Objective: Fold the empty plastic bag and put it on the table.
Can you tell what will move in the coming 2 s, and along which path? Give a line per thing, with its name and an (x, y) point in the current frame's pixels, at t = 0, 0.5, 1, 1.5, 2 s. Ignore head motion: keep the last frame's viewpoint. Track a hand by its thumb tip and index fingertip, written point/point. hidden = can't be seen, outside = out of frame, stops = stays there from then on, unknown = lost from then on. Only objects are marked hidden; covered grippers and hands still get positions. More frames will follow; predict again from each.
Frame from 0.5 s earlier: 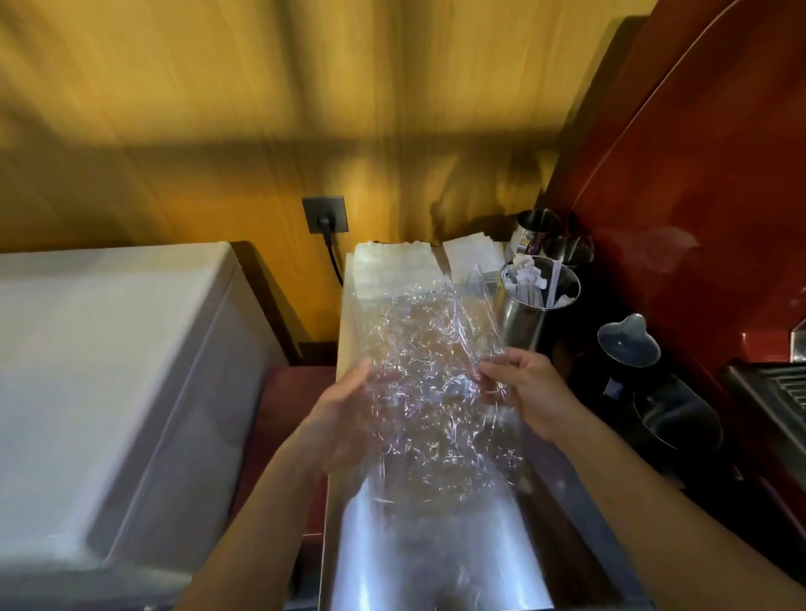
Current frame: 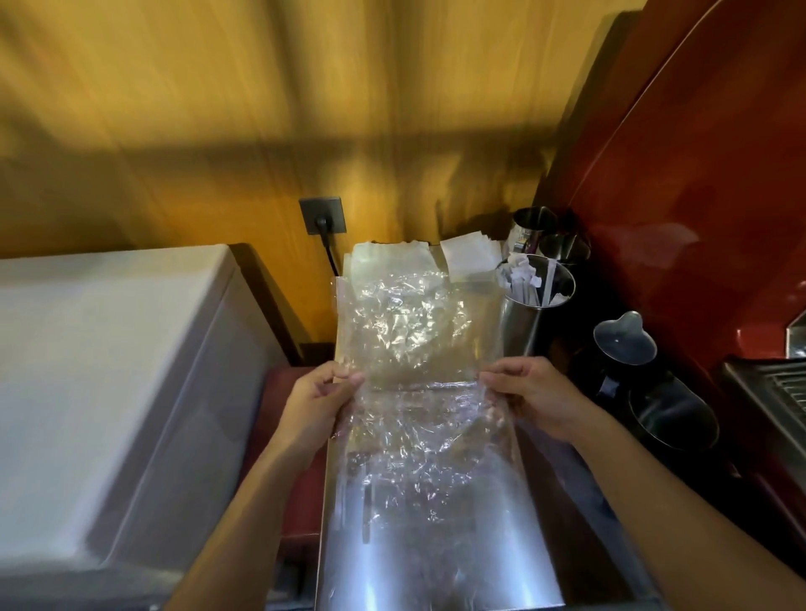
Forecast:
clear plastic bag: (422, 397) (433, 452) (445, 479) (400, 425) (397, 382)
left hand: (363, 375)/(355, 391) (343, 419)/(356, 419) (392, 457)/(389, 448) (378, 414)/(374, 405) (375, 370)/(364, 366)
right hand: (478, 380)/(474, 381) (500, 394)/(485, 399) (459, 403)/(430, 365) (426, 381)/(427, 342) (424, 368)/(434, 353)

